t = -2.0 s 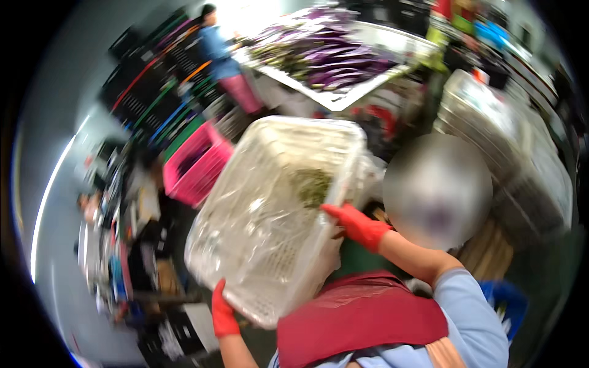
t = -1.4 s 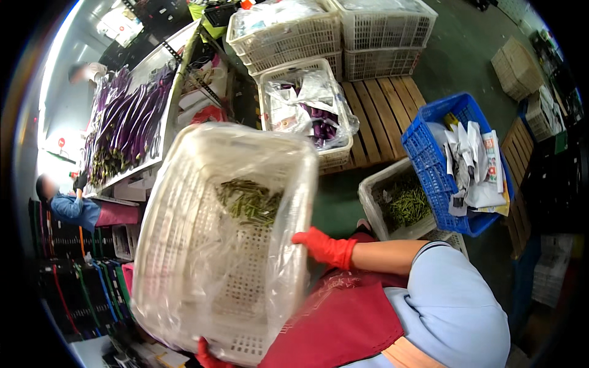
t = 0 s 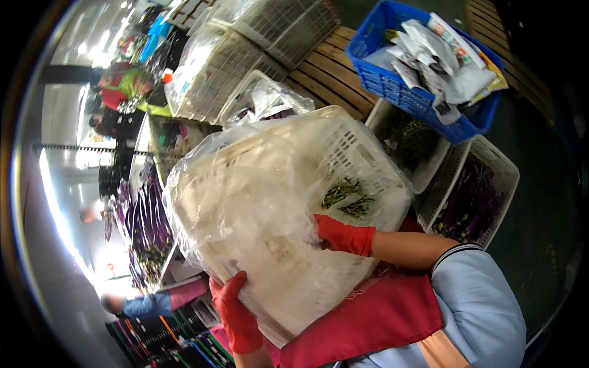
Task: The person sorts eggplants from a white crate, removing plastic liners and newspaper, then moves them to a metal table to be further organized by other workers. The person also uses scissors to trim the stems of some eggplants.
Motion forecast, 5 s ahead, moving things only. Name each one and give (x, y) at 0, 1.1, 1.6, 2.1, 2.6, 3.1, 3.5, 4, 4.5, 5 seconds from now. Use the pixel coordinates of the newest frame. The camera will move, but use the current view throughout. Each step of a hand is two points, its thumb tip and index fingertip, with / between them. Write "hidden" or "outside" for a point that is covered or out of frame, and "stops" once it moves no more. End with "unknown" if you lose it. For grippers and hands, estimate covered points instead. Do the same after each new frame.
white perforated plastic crate: (285, 225) (346, 177) (359, 159) (363, 153) (357, 151) (362, 148) (359, 154) (349, 141) (357, 134) (359, 136)
clear plastic liner bag: (271, 207) (361, 147) (367, 141) (365, 138) (363, 129) (358, 144) (349, 154) (322, 172) (354, 132) (371, 123)
pile of green stem trimmings: (346, 198) hidden hidden hidden (425, 135) (410, 138) (399, 139) (393, 157) (407, 127) (432, 135)
left hand: (241, 275)/(227, 260) (303, 173)/(295, 170) (330, 142)/(317, 140) (337, 137)/(318, 140) (324, 146)/(314, 147) (336, 146)/(318, 148) (329, 158)/(313, 160) (325, 157)/(311, 161) (331, 143)/(307, 144) (319, 137)/(308, 142)
right hand: (308, 232)/(300, 226) (406, 117)/(402, 104) (415, 109)/(413, 109) (432, 128)/(425, 126) (403, 124)/(392, 121) (391, 129)/(402, 119) (392, 153)/(387, 160) (356, 196)/(350, 190) (393, 146)/(394, 152) (413, 126)/(413, 128)

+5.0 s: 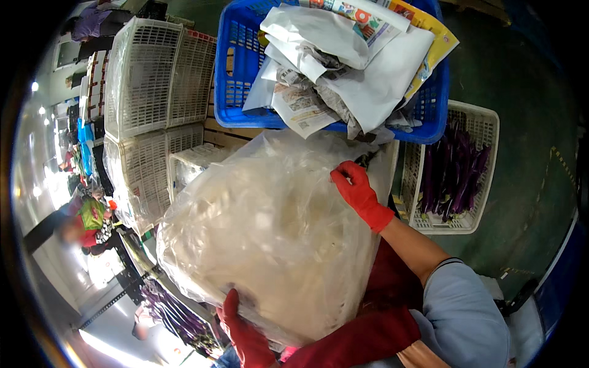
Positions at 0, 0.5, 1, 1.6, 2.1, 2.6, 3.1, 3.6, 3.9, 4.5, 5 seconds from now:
white perforated plastic crate: (271, 241) (269, 246) (272, 242) (272, 243) (278, 241) (278, 258) (284, 297) (356, 308) (387, 294) (367, 227) (355, 263)
clear plastic liner bag: (274, 225) (268, 230) (273, 227) (268, 227) (282, 218) (294, 242) (298, 285) (367, 297) (400, 282) (374, 215) (353, 266)
pile of green stem trimmings: (364, 160) (355, 171) hidden hidden hidden hidden (374, 152) hidden hidden hidden hidden
left hand: (231, 296)/(230, 284) (231, 300)/(232, 286) (232, 301)/(232, 287) (229, 299)/(228, 284) (227, 291)/(233, 278) (236, 313)/(231, 295) outside/(238, 353) (281, 351)/(279, 338) (303, 346)/(300, 324) (298, 260)/(297, 256) (344, 278)/(337, 264)
right hand: (332, 175)/(333, 174) (313, 191)/(317, 197) (292, 220)/(301, 229) (269, 222)/(291, 228) (269, 248)/(277, 244) (365, 209)/(376, 204) (384, 240)/(387, 226) (461, 263)/(461, 249) (482, 260)/(483, 247) (456, 222)/(454, 211) (389, 277)/(381, 270)

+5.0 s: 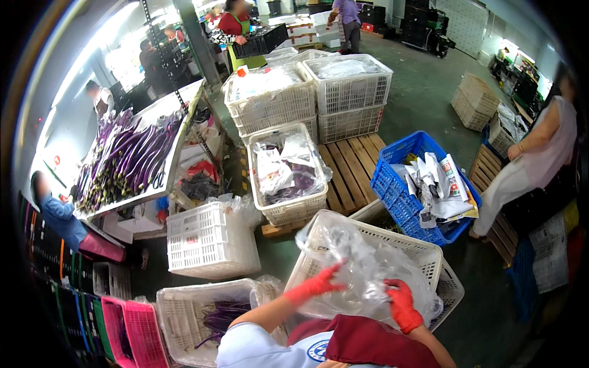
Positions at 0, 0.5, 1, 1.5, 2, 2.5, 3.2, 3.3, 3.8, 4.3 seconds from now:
white perforated plastic crate: (364, 274) (369, 277) (359, 274) (367, 269) (414, 302) (454, 362) outside (458, 367) (483, 361) outside
clear plastic liner bag: (366, 271) (289, 235) (257, 243) (302, 262) (367, 284) (442, 300) (489, 280) (496, 282) (512, 288) (533, 312)
left hand: (343, 282)/(346, 269) (219, 214)/(218, 206) (264, 225)/(263, 218) (297, 210)/(293, 202) (368, 243)/(362, 232) (458, 318)/(452, 300) (485, 303)/(487, 293) (490, 304)/(492, 293) (507, 309)/(512, 297) (526, 327)/(531, 317)
right hand: (388, 290)/(386, 283) (406, 294)/(408, 282) (395, 323)/(409, 314) (405, 320)/(407, 321) outside outside outside outside outside outside

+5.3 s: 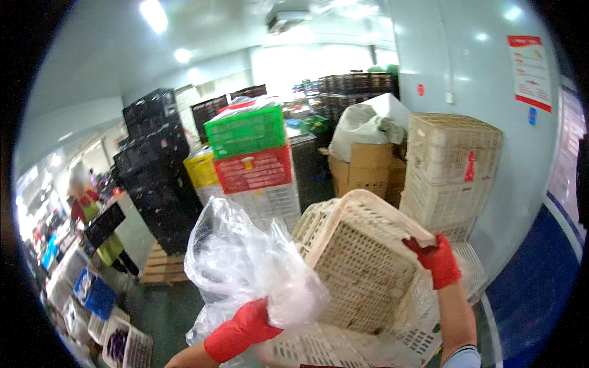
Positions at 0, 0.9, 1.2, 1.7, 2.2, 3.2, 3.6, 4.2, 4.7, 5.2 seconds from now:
white perforated plastic crate: (359, 281) (458, 220) (463, 227) (471, 234) (462, 228) (474, 238) (461, 258) (467, 253) (467, 253) (454, 233)
clear plastic liner bag: (248, 271) (379, 256) (388, 219) (412, 196) (426, 168) (431, 240) (416, 247) (413, 261) (384, 278) (377, 255)
left hand: (287, 325)/(285, 301) (400, 223)/(397, 225) (394, 193)/(395, 191) (441, 190)/(434, 189) (464, 195)/(460, 181) (439, 277)/(443, 269) (431, 281)/(428, 270) (449, 258)/(441, 258) (414, 265)/(411, 259) (413, 258)/(410, 253)
right hand: (437, 229)/(420, 230) (483, 247)/(479, 231) (484, 259)/(478, 259) (476, 253)/(471, 254) (462, 247)/(457, 248) (473, 279)/(467, 280) (473, 290)/(466, 290) (478, 294)/(470, 298) (475, 293)/(474, 296) (473, 257)/(473, 266)

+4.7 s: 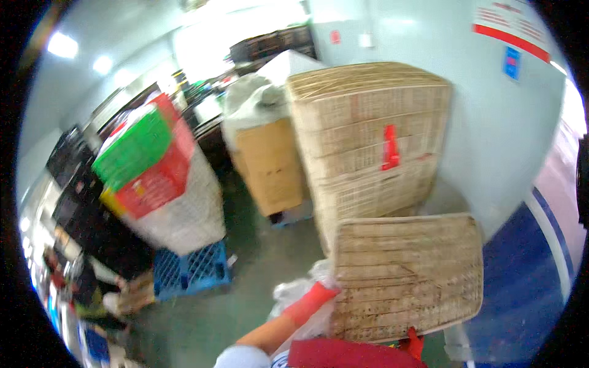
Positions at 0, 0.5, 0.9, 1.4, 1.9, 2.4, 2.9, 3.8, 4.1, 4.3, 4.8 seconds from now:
white perforated plastic crate: (407, 276) (386, 257) (395, 277) (371, 272) (371, 272) (371, 272) (371, 272) hidden hidden hidden hidden
clear plastic liner bag: (302, 302) (288, 280) (317, 289) (299, 315) (240, 354) (189, 367) (186, 331) (160, 346) (163, 353) (147, 357) outside
left hand: (339, 285)/(336, 278) (335, 280)/(334, 272) (337, 278)/(336, 269) (303, 309)/(301, 298) outside/(271, 367) outside outside outside outside outside unknown
right hand: (411, 328)/(413, 327) (401, 304)/(404, 307) (380, 310)/(379, 311) (329, 321)/(325, 320) outside (205, 367)/(200, 361) (195, 338)/(197, 333) (163, 343)/(165, 340) (164, 347)/(166, 343) (150, 355)/(151, 352) outside

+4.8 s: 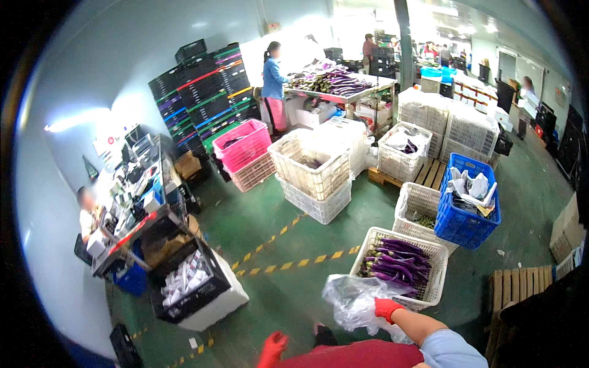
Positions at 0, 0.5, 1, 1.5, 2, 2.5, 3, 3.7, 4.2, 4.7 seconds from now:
clear plastic liner bag: (361, 302) (323, 250) (326, 190) (362, 159) (395, 149) (394, 136) (391, 123) (362, 164) (353, 177) (363, 137)
left hand: (286, 337)/(280, 332) (330, 267)/(325, 248) (313, 180)/(320, 181) (356, 151)/(361, 151) (382, 142)/(383, 143) (368, 136)/(367, 140) (347, 136)/(343, 131) (343, 131)/(340, 128) stops
right hand: (377, 314)/(378, 301) (330, 256)/(323, 243) (345, 173)/(347, 165) (369, 164)/(365, 169) (402, 149)/(399, 153) (399, 135)/(396, 139) (393, 125)/(396, 123) (365, 164)/(366, 166) (350, 176)/(350, 178) (368, 139)/(365, 141)

